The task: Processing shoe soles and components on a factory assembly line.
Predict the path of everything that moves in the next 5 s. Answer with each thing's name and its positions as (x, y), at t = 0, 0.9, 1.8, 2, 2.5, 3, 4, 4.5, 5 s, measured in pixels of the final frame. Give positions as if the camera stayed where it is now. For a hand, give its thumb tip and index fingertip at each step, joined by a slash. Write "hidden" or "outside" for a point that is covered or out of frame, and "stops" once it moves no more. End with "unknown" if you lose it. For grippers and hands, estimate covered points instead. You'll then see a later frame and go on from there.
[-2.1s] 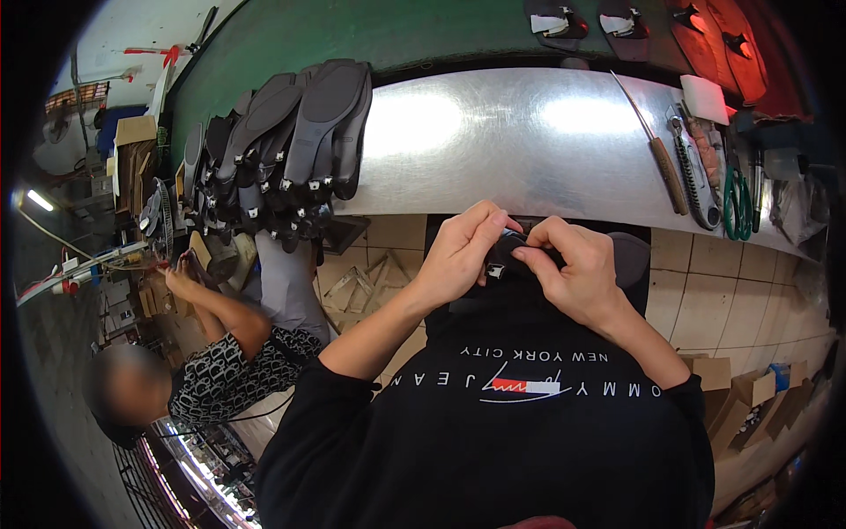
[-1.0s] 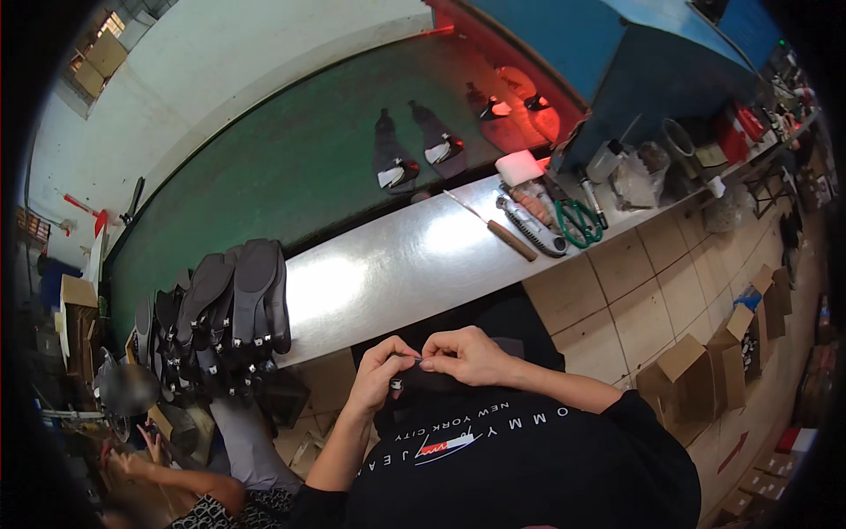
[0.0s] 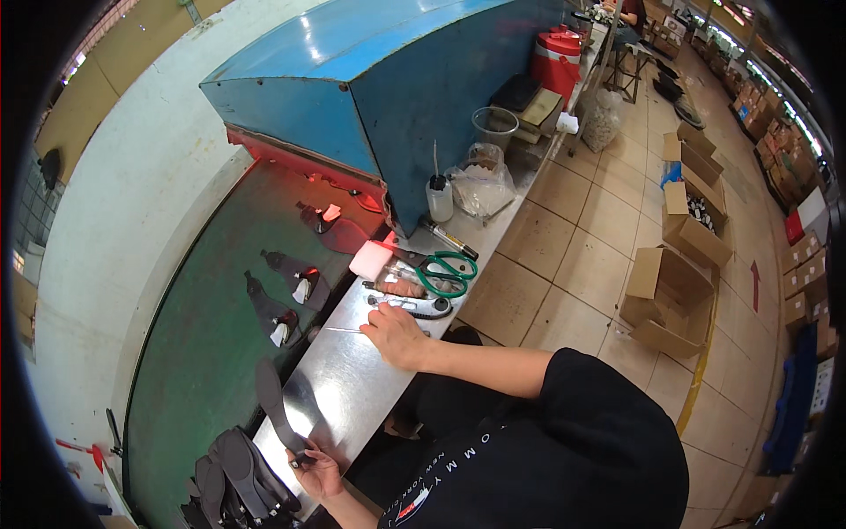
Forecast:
black shoe sole with heel: (278, 410) (277, 407) (316, 378) (336, 371) (326, 389) (346, 404) (317, 395) (290, 410) (273, 417)
wooden-handled awl: (370, 332) (361, 437) (369, 427) (374, 439) (363, 424) (366, 452) (362, 434) (390, 433) (377, 374)
left hand: (285, 454)/(287, 441) (296, 448)/(306, 443) (309, 432)/(328, 427) (294, 440)/(323, 426) (284, 460)/(324, 434) (279, 473)/(327, 442) (308, 436)/(319, 411) (358, 426)/(323, 403) (341, 446)/(308, 423)
right hand: (377, 339)/(366, 330) (370, 438)/(344, 429) (359, 426)/(344, 425) (375, 438)/(352, 415) (362, 423)/(356, 431) (380, 455)/(372, 454) (368, 433)/(341, 419) (367, 421)/(346, 404) (370, 375)/(355, 380)

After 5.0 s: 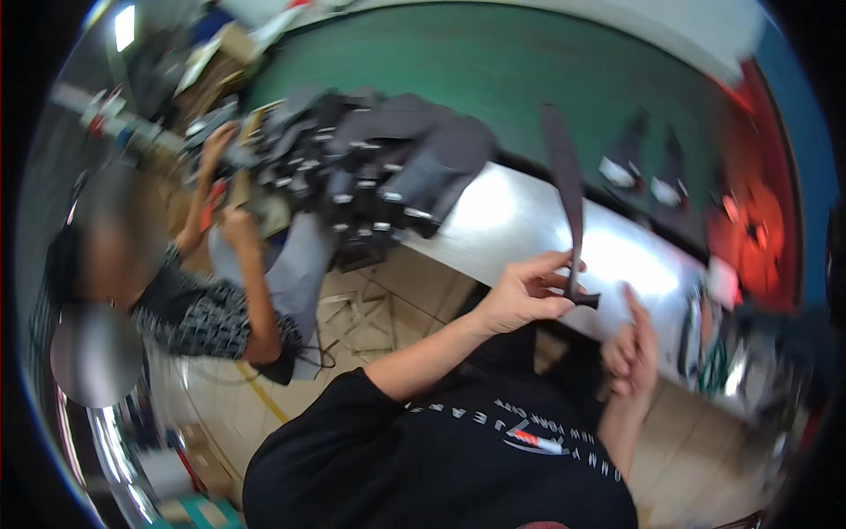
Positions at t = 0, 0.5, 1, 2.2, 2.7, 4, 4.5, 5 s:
black shoe sole with heel: (571, 205) (285, 129) hidden hidden hidden hidden hidden hidden
wooden-handled awl: (637, 322) (670, 291) (669, 298) (676, 316) stops
black shoe sole: (625, 153) (625, 153) (625, 153) (670, 312) (593, 339) (577, 354) (564, 354) (569, 347)
small black shoe heel: (621, 175) (621, 175) (621, 175) (592, 301) (562, 313) (569, 321) stops
left hand: (563, 303)/(577, 254) (277, 140)/(272, 134) (606, 167)/(592, 141) (573, 297)/(587, 278) (545, 311)/(559, 286) (549, 332)/(570, 307) (541, 334)/(567, 314) (545, 330)/(576, 312)
right hand: (640, 317)/(625, 294) (673, 302)/(673, 285) (667, 307)/(675, 286) (653, 328)/(672, 303) (589, 357)/(611, 322) (585, 363)/(599, 328) (578, 364)/(596, 333) (576, 357)/(588, 327)

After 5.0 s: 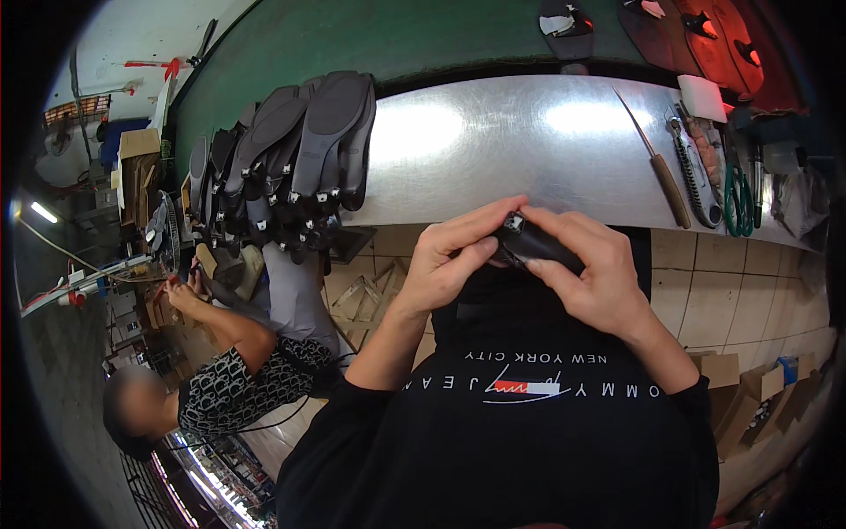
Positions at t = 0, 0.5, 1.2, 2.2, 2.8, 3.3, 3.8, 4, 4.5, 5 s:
wooden-handled awl: (656, 159) (656, 159) (656, 159) (656, 159) (656, 159) (656, 159) (656, 159) (656, 159) (626, 147) (528, 224)
black shoe sole: (549, 246) (549, 250) (554, 256) (541, 271) (544, 276) (538, 271) (536, 271) (531, 262) (486, 140) (539, 134)
small black shoe heel: (512, 230) (522, 230) (525, 225) (509, 263) (510, 264) (502, 274) (496, 277) (477, 263) (446, 213) (489, 225)
left hand: (491, 246)/(514, 210) (503, 241)/(523, 205) (511, 234)/(526, 203) (503, 236)/(527, 236) (498, 240)/(525, 241) (507, 248)/(518, 245) (504, 251)/(513, 247) (483, 233)/(495, 228) (431, 187)/(450, 180) (473, 184)/(486, 194)
right hand: (541, 263)/(536, 222) (544, 262)/(537, 246) (543, 266)/(541, 250) (541, 264)/(551, 260) (536, 257)/(549, 254) (533, 262)/(546, 255) (535, 259)/(540, 250) (541, 240)/(539, 225) (629, 167)/(621, 145) (528, 231)/(518, 190)

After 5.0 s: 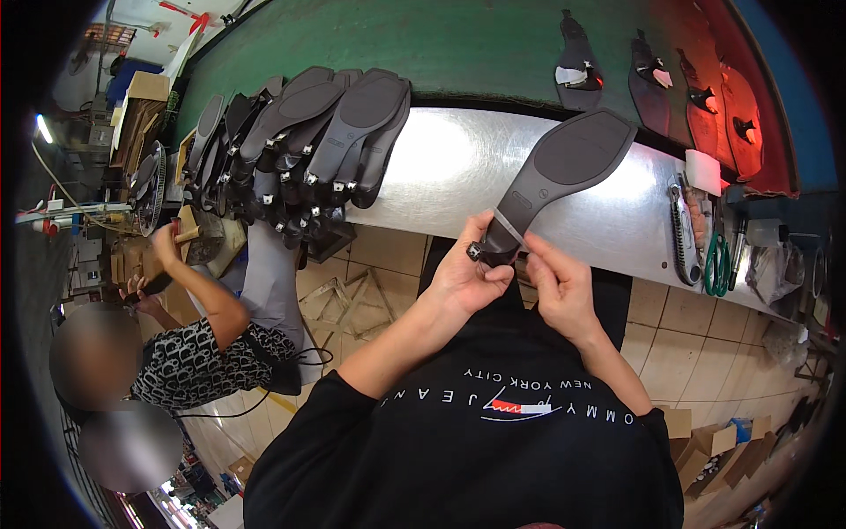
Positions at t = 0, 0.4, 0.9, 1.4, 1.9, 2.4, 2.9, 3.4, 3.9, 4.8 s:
wooden-handled awl: (531, 254) (519, 276) (531, 261) (488, 301) (516, 252) (512, 271) (532, 233) (532, 235) (597, 207) (626, 211)
black shoe sole: (553, 175) (556, 190) (555, 203) (565, 192) (484, 143) (518, 154) (515, 160) (528, 167) (204, 98) hidden
small black shoe heel: (492, 249) (482, 237) (464, 227) (460, 217) (482, 242) (490, 251) (513, 232) (519, 226) (194, 147) hidden
left hand: (487, 208)/(496, 220) (447, 193)/(493, 210) (400, 198)/(485, 209) (391, 178)/(473, 198) (435, 174)/(488, 205) (469, 172)/(498, 206) (500, 200)/(519, 212) (502, 197)/(514, 198) (193, 136)/(199, 131) (271, 58)/(264, 59)
right hand: (530, 260)/(528, 222) (521, 275)/(523, 227) (535, 261)/(520, 246) (507, 294)/(498, 283) (518, 258)/(524, 262) (514, 281)/(523, 285) (511, 262)/(520, 201) (509, 231)/(508, 205) (592, 213)/(590, 186) (592, 223)/(586, 210)

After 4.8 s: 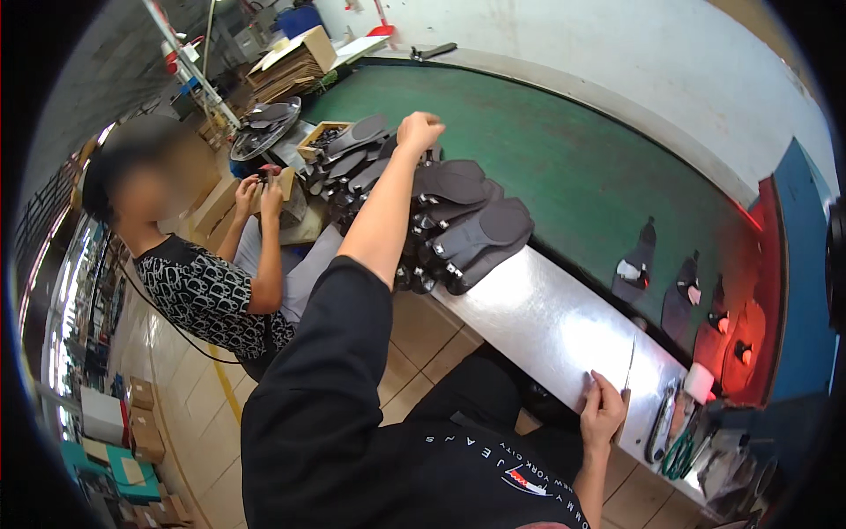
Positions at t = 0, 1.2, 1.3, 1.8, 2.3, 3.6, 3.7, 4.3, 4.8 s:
wooden-handled awl: (627, 390) (627, 390) (627, 390) (627, 390) (627, 390) (664, 388) stops
black shoe sole: (637, 262) (637, 262) (637, 262) (643, 257) (639, 255) (524, 303) (531, 322) (640, 373) (581, 390)
small black shoe heel: (632, 274) (632, 274) (632, 274) (641, 261) (633, 263) (493, 316) (489, 325) (554, 361) (547, 372)
left hand: (452, 131)/(445, 126) (424, 122)/(422, 111) (518, 154)/(519, 141) (641, 271)/(641, 254) (626, 268)/(635, 243) (467, 282)/(480, 280) (470, 298)/(483, 295) (541, 360)/(559, 349) (529, 374)/(546, 355)
right hand: (601, 388)/(602, 377) (598, 379)/(598, 370) (597, 378)/(598, 369) (594, 384)/(597, 374) (602, 389)/(609, 375) (653, 385)/(654, 386) (652, 388)/(655, 388) (618, 390)/(635, 374) (565, 410)/(587, 378)

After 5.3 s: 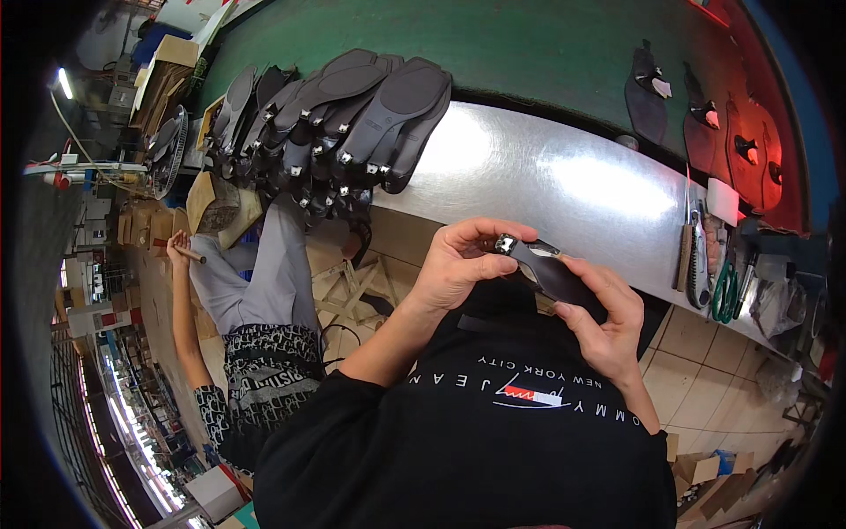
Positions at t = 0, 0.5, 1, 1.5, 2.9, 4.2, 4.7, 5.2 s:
black shoe sole: (562, 280) (561, 282) (561, 288) (564, 289) (562, 278) (549, 290) (541, 294) (546, 307)
small black shoe heel: (522, 251) (521, 252) (523, 264) (530, 271) (534, 244) (520, 279) (515, 286) (495, 289)
left hand: (512, 266)/(519, 233) (508, 271)/(517, 238) (511, 281)/(524, 252) (506, 283)/(535, 255) (518, 258)/(542, 224) (525, 244)/(530, 261) (530, 262)/(527, 269) (521, 259)/(521, 271)
right hand: (561, 307)/(570, 264) (560, 308)/(566, 262) (562, 310)/(565, 262) (556, 305)/(560, 262) (545, 295)/(549, 272) (540, 279)/(556, 278) (536, 281)/(553, 279) (565, 262)/(566, 258)

